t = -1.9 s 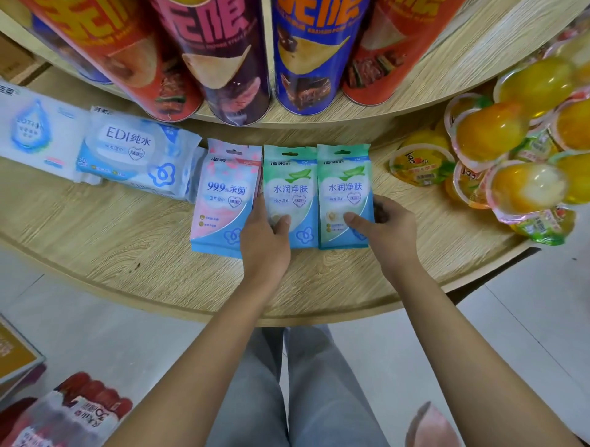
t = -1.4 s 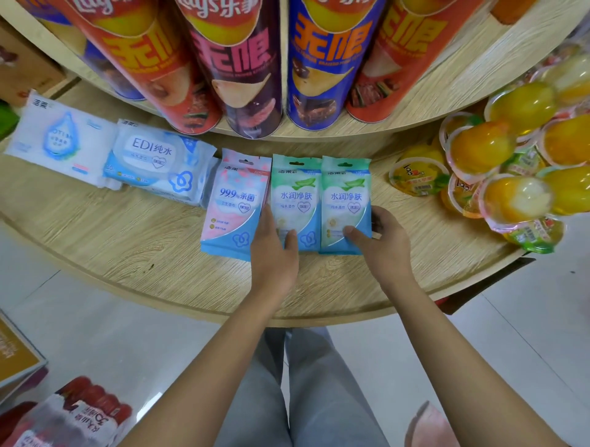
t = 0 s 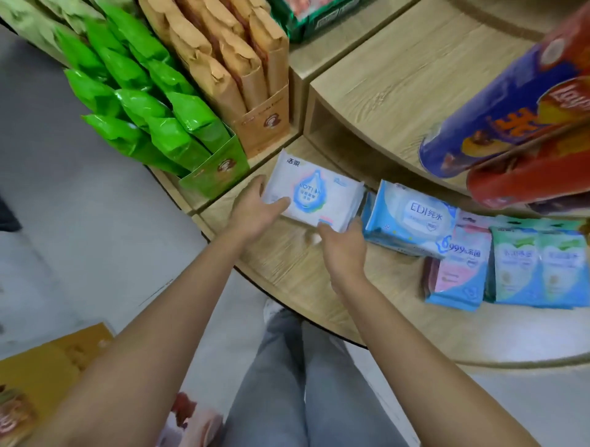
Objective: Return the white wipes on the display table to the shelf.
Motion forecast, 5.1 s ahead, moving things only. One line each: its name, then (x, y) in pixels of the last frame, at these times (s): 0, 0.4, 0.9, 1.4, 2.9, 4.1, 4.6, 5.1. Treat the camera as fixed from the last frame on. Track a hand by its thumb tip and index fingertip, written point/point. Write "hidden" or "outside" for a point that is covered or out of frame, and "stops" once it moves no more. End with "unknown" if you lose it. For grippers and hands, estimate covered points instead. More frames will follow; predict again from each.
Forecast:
white wipes pack with blue droplet: (313, 192) (312, 196) (289, 230) outside hidden hidden hidden hidden
left hand: (287, 198)/(263, 176) (290, 203)/(283, 193) (265, 248)/(256, 224) outside/(531, 365) unknown
right hand: (320, 222)/(336, 213) (312, 215)/(335, 211) (303, 255)/(334, 241) outside unknown

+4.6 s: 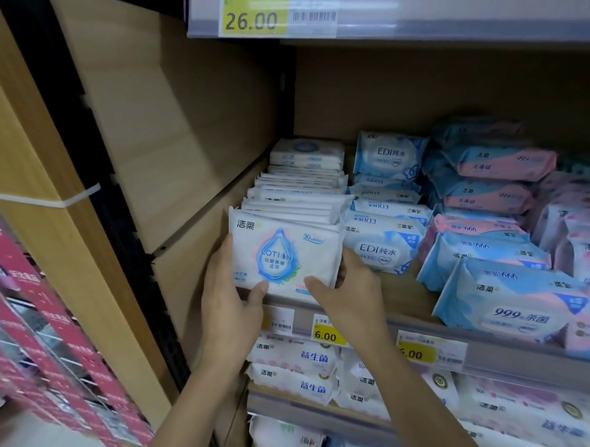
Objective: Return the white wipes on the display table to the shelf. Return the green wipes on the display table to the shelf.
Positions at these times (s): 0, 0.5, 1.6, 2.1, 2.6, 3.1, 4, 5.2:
white wipes pack with blue droplet: (284, 256) (279, 258) (267, 262) hidden hidden hidden hidden hidden
left hand: (260, 284)/(230, 234) (266, 283)/(269, 258) (356, 364)/(366, 357) outside unknown
right hand: (308, 278)/(319, 254) (316, 285)/(320, 258) (402, 380)/(395, 375) outside unknown

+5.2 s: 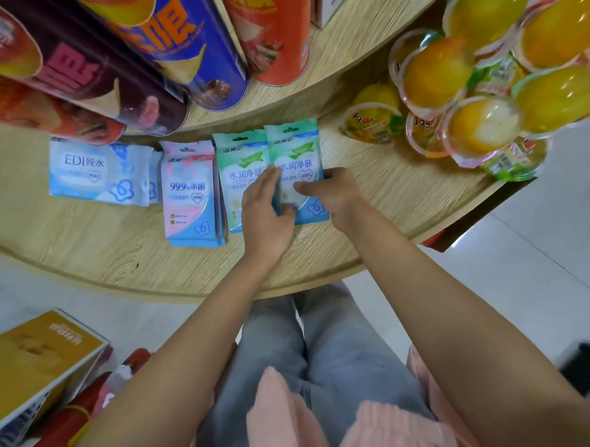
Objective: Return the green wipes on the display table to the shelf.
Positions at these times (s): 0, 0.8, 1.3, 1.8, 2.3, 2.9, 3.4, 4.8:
green wipes pack: (243, 180) (247, 182) (248, 184) (257, 188) (263, 186) (267, 208) (366, 299) outside
green wipes pack: (298, 171) (304, 180) (305, 192) (313, 197) (320, 195) (334, 216) (474, 404) outside
left hand: (290, 204)/(275, 166) (253, 216)/(223, 181) (258, 212)/(236, 188) (275, 210)/(258, 201) (280, 212)/(257, 197) (276, 246)/(264, 211) (340, 367)/(362, 295) outside
right hand: (289, 188)/(300, 185) (301, 201)/(296, 189) (304, 209)/(295, 195) (310, 217)/(309, 198) (316, 214)/(319, 195) (334, 241)/(345, 213) (438, 433)/(478, 393) outside

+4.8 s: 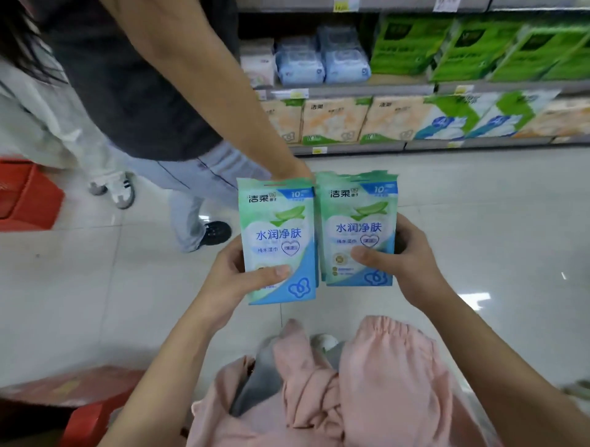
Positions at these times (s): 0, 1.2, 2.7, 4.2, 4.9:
green wipes pack: (277, 241) (355, 2) outside outside outside
green wipes pack: (358, 229) outside outside outside outside
left hand: (286, 280)/(283, 245) (364, 18)/(357, 10) outside outside outside
right hand: (355, 255)/(361, 225) (415, 4)/outside outside outside outside

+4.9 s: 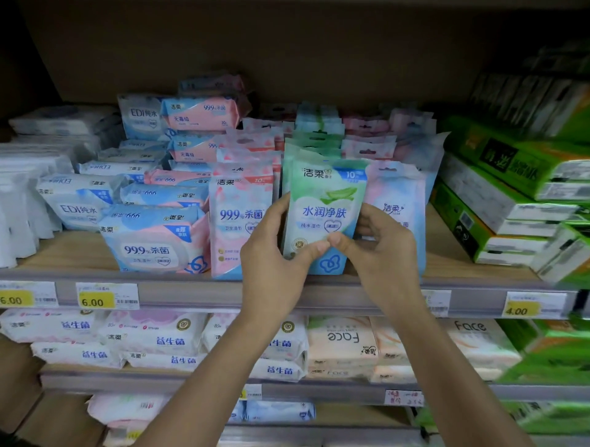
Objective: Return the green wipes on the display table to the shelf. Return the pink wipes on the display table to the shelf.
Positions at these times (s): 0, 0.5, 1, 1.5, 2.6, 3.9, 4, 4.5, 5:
green wipes pack: (323, 216) (312, 219) (312, 216) (308, 210) stops
left hand: (329, 241)/(301, 201) (286, 254)/(289, 202) (284, 246)/(296, 220) (167, 444)/(173, 422) unknown
right hand: (329, 236)/(336, 210) (322, 254)/(342, 206) (329, 245)/(335, 215) (226, 400)/(223, 403) unknown

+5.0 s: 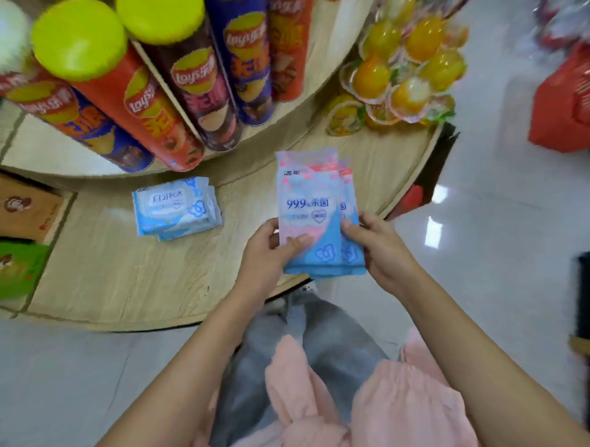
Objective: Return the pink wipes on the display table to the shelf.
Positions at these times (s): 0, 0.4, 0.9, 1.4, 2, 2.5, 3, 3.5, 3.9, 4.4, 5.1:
pink and blue wipes pack: (309, 212) outside hidden hidden hidden hidden hidden hidden hidden hidden hidden
pink and blue wipes pack: (347, 219) (566, 374) outside outside hidden hidden hidden hidden hidden hidden hidden
left hand: (310, 241)/(307, 226) (470, 323)/(474, 293) outside outside unknown
right hand: (345, 227)/(339, 221) (575, 419)/(568, 397) outside outside unknown

